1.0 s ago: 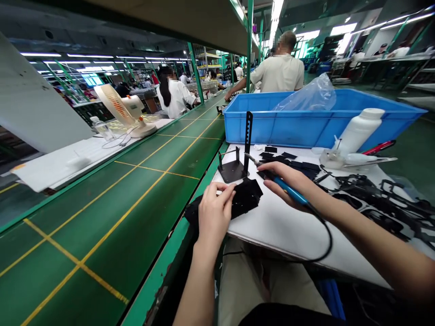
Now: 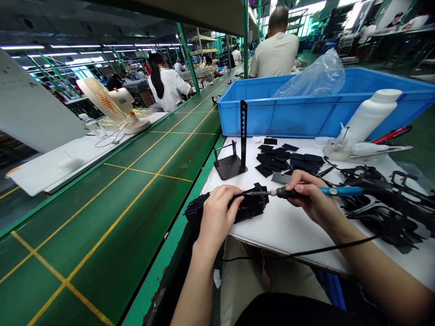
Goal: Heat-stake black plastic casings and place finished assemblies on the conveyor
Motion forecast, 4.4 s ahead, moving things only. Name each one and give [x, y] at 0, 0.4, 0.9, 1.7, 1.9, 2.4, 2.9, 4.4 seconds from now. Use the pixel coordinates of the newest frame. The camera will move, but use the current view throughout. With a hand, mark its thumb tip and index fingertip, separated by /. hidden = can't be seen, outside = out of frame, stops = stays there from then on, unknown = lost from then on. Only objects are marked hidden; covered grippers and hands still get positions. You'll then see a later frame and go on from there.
black plastic casing with white seats: [228, 205] [228, 205] [228, 206] [228, 207] [230, 207] [230, 205] [235, 206] [248, 235]
blue-handled soldering iron: [314, 192] [312, 190] [309, 189] [326, 185] [330, 185] [285, 202] [277, 204] [326, 204]
left hand: [241, 197]/[244, 195] [241, 198]/[245, 196] [241, 198]/[245, 196] [241, 198]/[244, 196] [242, 200]/[245, 197] [242, 195]/[246, 193] [229, 195]/[214, 180] [238, 190]/[232, 177]
right hand: [293, 188]/[292, 190] [292, 186]/[290, 188] [291, 184]/[291, 186] [307, 177]/[307, 180] [309, 174]/[303, 174] [268, 191]/[258, 187] [263, 195]/[259, 192] [305, 198]/[300, 209]

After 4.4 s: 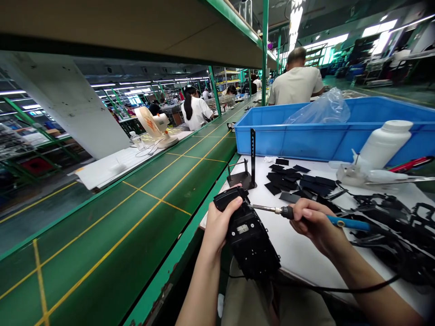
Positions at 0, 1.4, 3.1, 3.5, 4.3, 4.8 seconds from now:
black plastic casing with white seats: [247, 235] [251, 239] [253, 246] [203, 224] [291, 213] [292, 226]
blue-handled soldering iron: [318, 218] [324, 217] [322, 218] [267, 203] [237, 192] [237, 192]
left hand: [242, 196]/[239, 187] [247, 198]/[245, 190] [248, 201]/[248, 194] [199, 192]/[200, 183] [307, 223]/[333, 209] [325, 250]/[319, 240]
right hand: [300, 211]/[296, 221] [304, 207]/[302, 216] [301, 206]/[299, 216] [266, 200]/[262, 200] unknown

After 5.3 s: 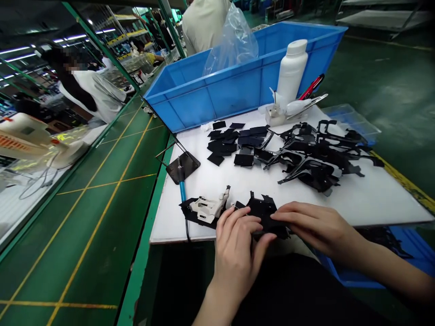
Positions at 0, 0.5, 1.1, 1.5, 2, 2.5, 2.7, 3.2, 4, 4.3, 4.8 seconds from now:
black plastic casing with white seats: [235, 216] [234, 216] [230, 214] [230, 215] [230, 220] [207, 233] [187, 245] [208, 271] [245, 266] [245, 267] [242, 275]
left hand: [267, 236]/[264, 233] [265, 235]/[262, 240] [260, 235]/[262, 241] [263, 236]/[264, 242] [266, 237]/[267, 233] [164, 237]/[180, 210] [152, 240]/[164, 217] [179, 261]/[203, 218] [220, 243]/[242, 205] [219, 240]/[247, 213] [213, 241]/[250, 216]
right hand: [293, 224]/[274, 220] [290, 227]/[269, 222] [284, 230]/[268, 222] [284, 230]/[268, 223] [289, 250]/[269, 229] [272, 242]/[245, 240] [254, 243]/[227, 234] [248, 213]/[226, 211] [247, 198]/[235, 187] [247, 196]/[238, 184] [246, 197]/[241, 189]

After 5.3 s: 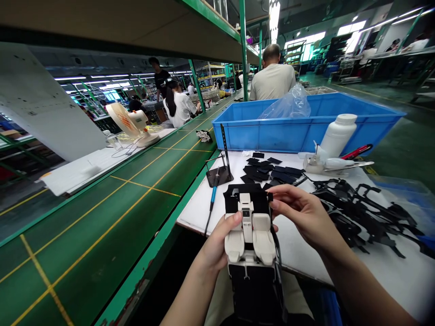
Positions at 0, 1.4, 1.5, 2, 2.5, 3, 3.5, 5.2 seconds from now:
black plastic casing with white seats: [252, 248] [252, 245] [252, 246] [252, 246] [244, 249] [244, 253] [245, 252] [253, 204]
left hand: [242, 212]/[268, 217] [255, 222]/[257, 207] [257, 225]/[259, 209] [251, 222]/[257, 209] [240, 215]/[258, 220] [241, 222]/[256, 221] [240, 217]/[259, 220] [247, 200]/[233, 184]
right hand: [270, 204]/[268, 195] [269, 203]/[268, 197] [270, 204]/[265, 197] [269, 204]/[263, 199] [270, 203]/[259, 196] [264, 206]/[263, 203] [265, 204]/[264, 201] unknown

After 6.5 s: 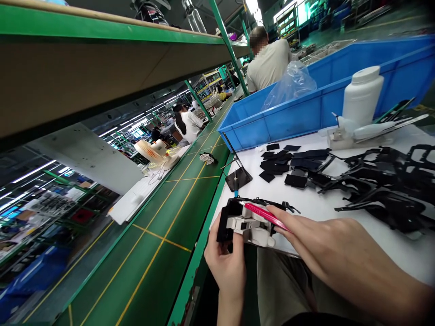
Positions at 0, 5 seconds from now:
left hand: [235, 226]/[224, 212] [234, 197]/[231, 203]
right hand: [290, 230]/[272, 214] [291, 225]/[265, 204]

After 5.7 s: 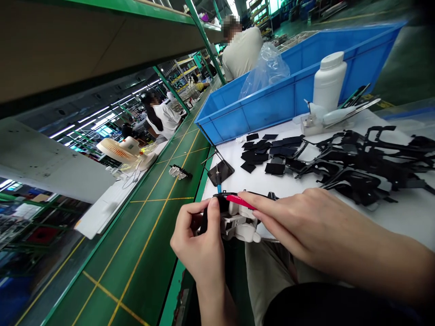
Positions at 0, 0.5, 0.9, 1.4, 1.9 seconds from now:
black plastic casing with white seats: [237, 219] [238, 217] [231, 214] [224, 226] [224, 235]
red utility knife: [243, 203] [249, 200] [266, 200] [347, 94] [329, 90]
left hand: [213, 201]/[211, 207] [215, 198]/[213, 205] [206, 197]/[203, 197] [200, 216]/[197, 209] [198, 229]/[197, 221]
right hand: [263, 216]/[242, 204] [274, 218]/[250, 198] [299, 221]/[270, 201] [343, 102]/[352, 105] [317, 90]/[321, 91]

